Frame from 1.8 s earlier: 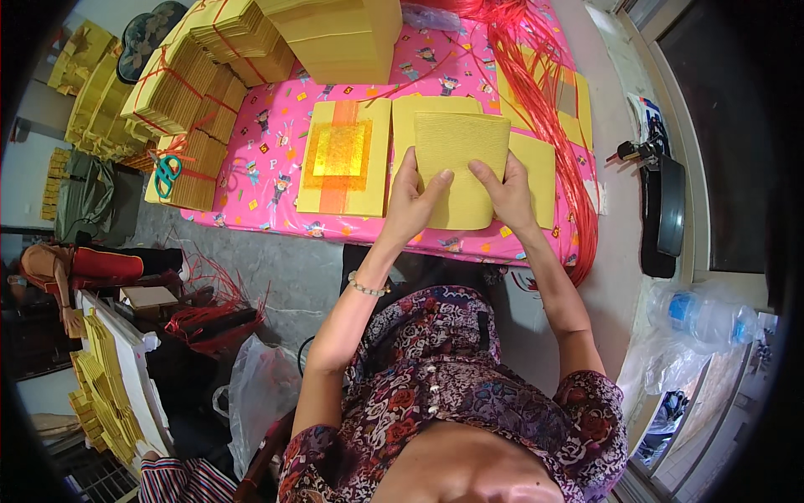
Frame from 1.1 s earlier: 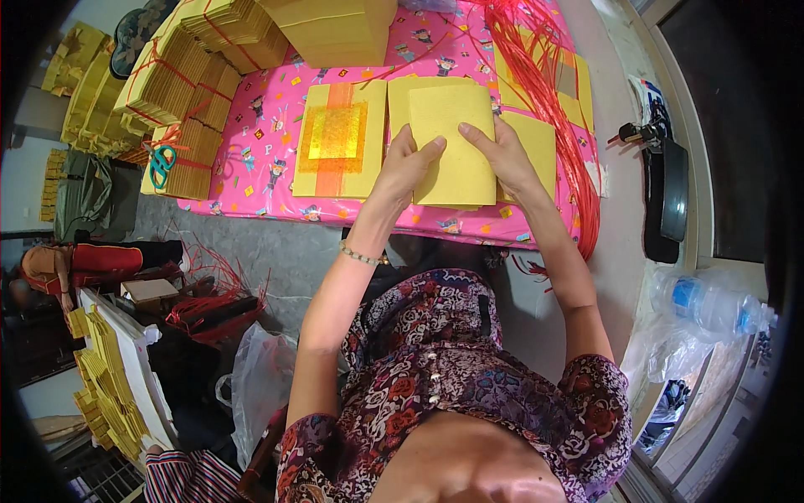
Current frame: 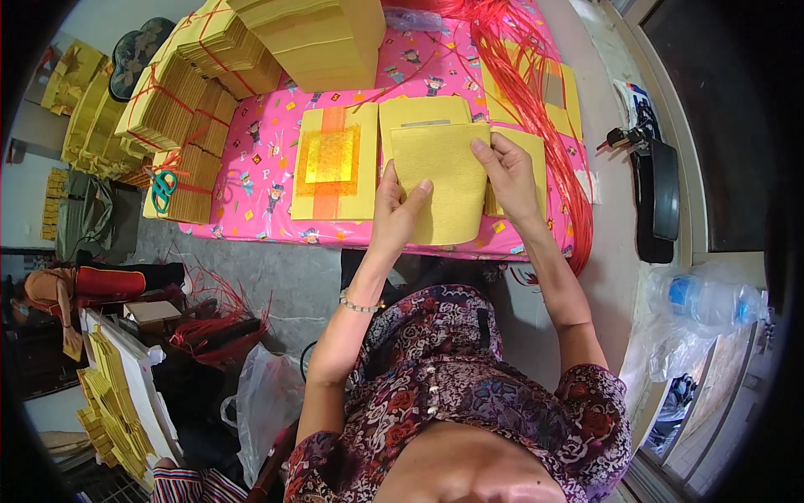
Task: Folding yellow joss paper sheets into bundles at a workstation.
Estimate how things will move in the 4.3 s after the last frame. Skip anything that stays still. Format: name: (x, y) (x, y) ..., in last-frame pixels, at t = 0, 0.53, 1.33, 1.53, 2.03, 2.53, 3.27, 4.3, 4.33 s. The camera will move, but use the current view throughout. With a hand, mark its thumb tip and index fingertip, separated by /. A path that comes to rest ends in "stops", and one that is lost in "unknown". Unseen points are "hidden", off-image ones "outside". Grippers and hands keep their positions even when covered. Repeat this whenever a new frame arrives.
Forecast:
yellow joss paper bundle: (441, 182) (436, 185) (434, 166) (440, 166) (508, 183) (529, 174) stops
left hand: (431, 181)/(420, 150) (423, 178)/(415, 148) (415, 161)/(407, 138) (412, 161)/(403, 139) (471, 172)/(465, 150) (507, 169)/(487, 151) (508, 174)/(485, 155) (447, 206)/(450, 177) (442, 208)/(445, 178)
right hand: (473, 144)/(463, 141) (462, 173)/(463, 187) (463, 185)/(462, 194) (468, 194)/(468, 204) (514, 183)/(511, 185) (537, 178)/(540, 179) (537, 179)/(547, 182) (523, 178)/(530, 160) (516, 182)/(522, 163)

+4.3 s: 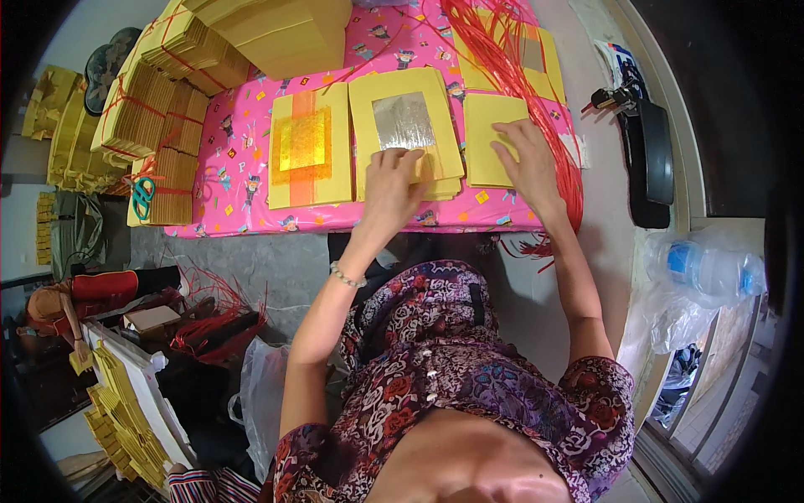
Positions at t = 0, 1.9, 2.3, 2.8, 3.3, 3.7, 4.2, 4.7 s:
yellow joss paper bundle: (403, 128) (400, 126) (389, 120) (386, 130) (376, 130) (389, 149) (431, 156) (422, 147)
left hand: (421, 182)/(421, 152) (406, 175)/(401, 172) (387, 158)/(392, 141) (333, 163)/(324, 150) (332, 165)/(324, 151) (358, 170)/(354, 143) (417, 167)/(413, 132) (412, 152)/(400, 132)
right hand: (497, 150)/(501, 130) (448, 169)/(452, 161) (430, 152)/(431, 130) (456, 109)/(468, 77) (452, 118)/(444, 100) (467, 108)/(445, 88) (428, 144)/(415, 133) (439, 154)/(439, 122)

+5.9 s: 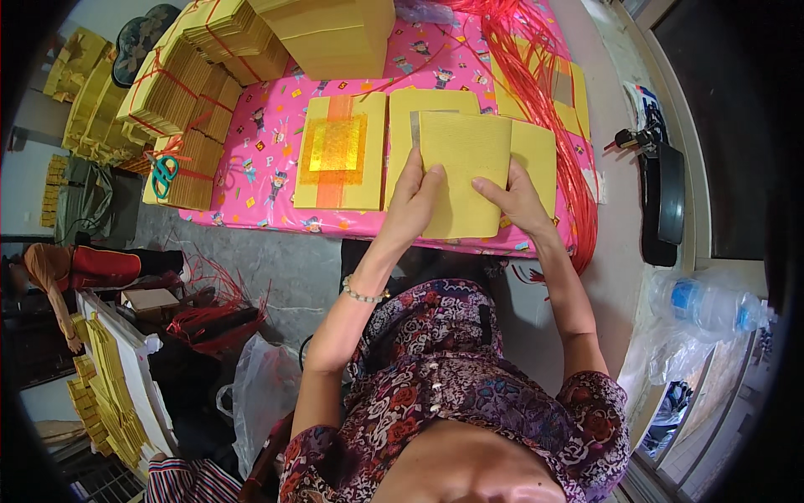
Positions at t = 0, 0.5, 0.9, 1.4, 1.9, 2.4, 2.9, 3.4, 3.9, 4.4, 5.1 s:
yellow joss paper bundle: (464, 175) (472, 180) (461, 176) (450, 164) (452, 165) (454, 168) (454, 166) (456, 166) (452, 168) (458, 175) (461, 191)
left hand: (442, 167)/(441, 141) (452, 180)/(445, 148) (444, 166)/(440, 140) (429, 151)/(433, 145) (430, 151)/(435, 146) (433, 152)/(438, 150) (434, 152)/(438, 152) (435, 153)/(440, 149) (437, 156)/(433, 134) (443, 165)/(439, 144) (443, 171)/(443, 151)
right hand: (475, 181)/(472, 154) (480, 196)/(484, 156) (478, 173)/(475, 148) (462, 146)/(451, 149) (463, 147)/(452, 151) (464, 148)/(453, 150) (464, 148)/(454, 150) (465, 150)/(454, 148) (468, 157)/(461, 141) (479, 170)/(473, 143) (509, 139)/(498, 141)

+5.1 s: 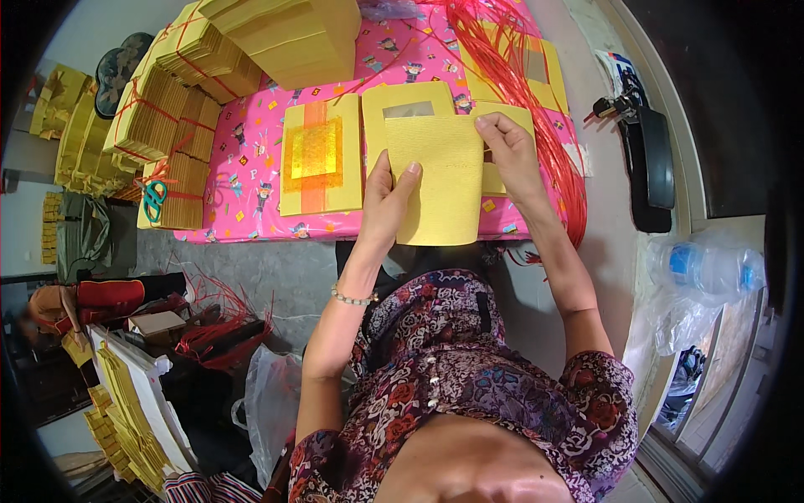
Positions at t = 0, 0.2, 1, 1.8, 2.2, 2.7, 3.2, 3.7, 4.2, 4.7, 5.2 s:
yellow joss paper bundle: (435, 180) (436, 181) (473, 161) (511, 132) (514, 153) (514, 151) (514, 151) (506, 148) stops
yellow joss paper bundle: (402, 109) (402, 109) (402, 109) (402, 109) (402, 109) (402, 109) (402, 109) (402, 109) (402, 109) (405, 142) (401, 142)
left hand: (417, 163)/(415, 143) (417, 163)/(418, 144) (442, 139)/(444, 124) (481, 114)/(478, 107) (495, 143)/(476, 141) (495, 142)/(476, 140) (495, 141)/(477, 139) (489, 155)/(480, 121) (412, 198)/(411, 172) (411, 190)/(410, 182) (410, 184)/(406, 180)
right hand: (480, 123)/(469, 127) (474, 135)/(463, 137) (487, 156)/(479, 157) (527, 163)/(528, 171) (528, 181)/(538, 176) (529, 180)/(541, 179) (521, 154)/(526, 129) (522, 155)/(527, 131) (470, 179)/(465, 155) (463, 186)/(462, 172) (459, 177)/(467, 172)

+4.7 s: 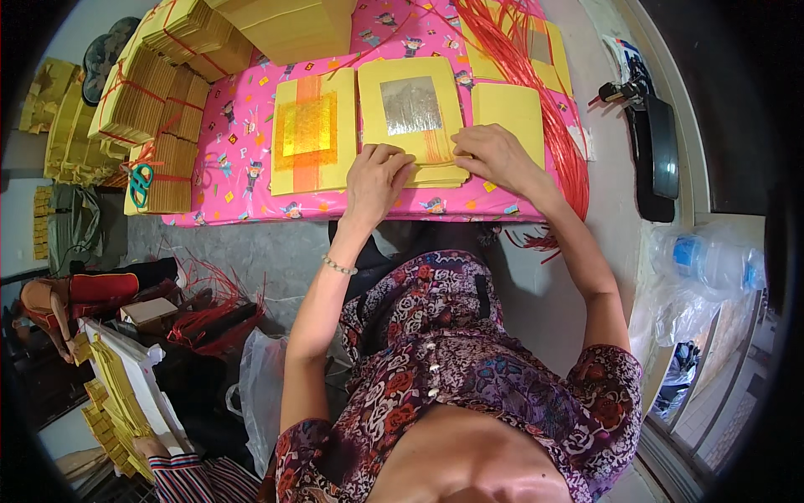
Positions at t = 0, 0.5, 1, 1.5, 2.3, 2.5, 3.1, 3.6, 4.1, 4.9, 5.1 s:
yellow joss paper bundle: (411, 112) (411, 112) (406, 107) (390, 98) (404, 127) (404, 129) (414, 147) (446, 156) (434, 145) stops
left hand: (410, 168)/(408, 159) (408, 161)/(404, 156) (408, 158)/(414, 141) (344, 145)/(339, 134) (348, 152)/(337, 138) (346, 151)/(336, 136) (373, 152)/(373, 122) (428, 156)/(429, 127) (418, 141)/(404, 114) (412, 132)/(415, 113) (421, 140)/(413, 109)
right hand: (464, 165)/(463, 150) (460, 155)/(468, 150) (442, 146)/(446, 139) (466, 87)/(479, 57) (472, 118)/(471, 92) (476, 114)/(472, 95) (481, 100)/(462, 82) (435, 137)/(424, 123) (447, 141)/(448, 111) (447, 145)/(447, 113) (449, 148)/(452, 107)

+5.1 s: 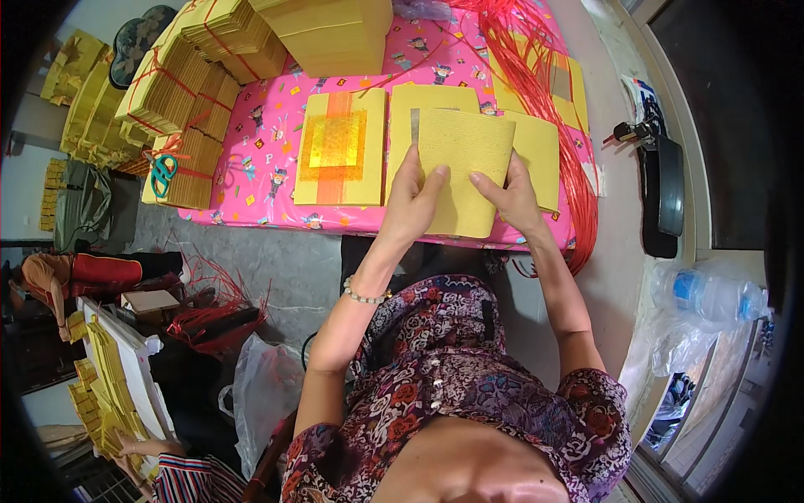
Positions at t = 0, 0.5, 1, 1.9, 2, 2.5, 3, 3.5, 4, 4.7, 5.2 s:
yellow joss paper bundle: (462, 174) (457, 173) (453, 168) (454, 183) (452, 188) (454, 196) (454, 186) (463, 172) (459, 170) (517, 169) (526, 155)
left hand: (448, 167)/(441, 137) (442, 157)/(443, 137) (437, 154)/(441, 141) (442, 171)/(435, 145) (440, 174)/(436, 151) (440, 182)/(439, 157) unknown
right hand: (472, 177)/(477, 138) (470, 165)/(471, 138) (464, 159)/(462, 141) (486, 158)/(476, 150) (491, 155)/(483, 159) (491, 185)/(480, 178) (486, 196)/(480, 192) (490, 199)/(482, 199) (497, 204)/(492, 213) (553, 166)/(542, 169) (547, 155)/(548, 160)

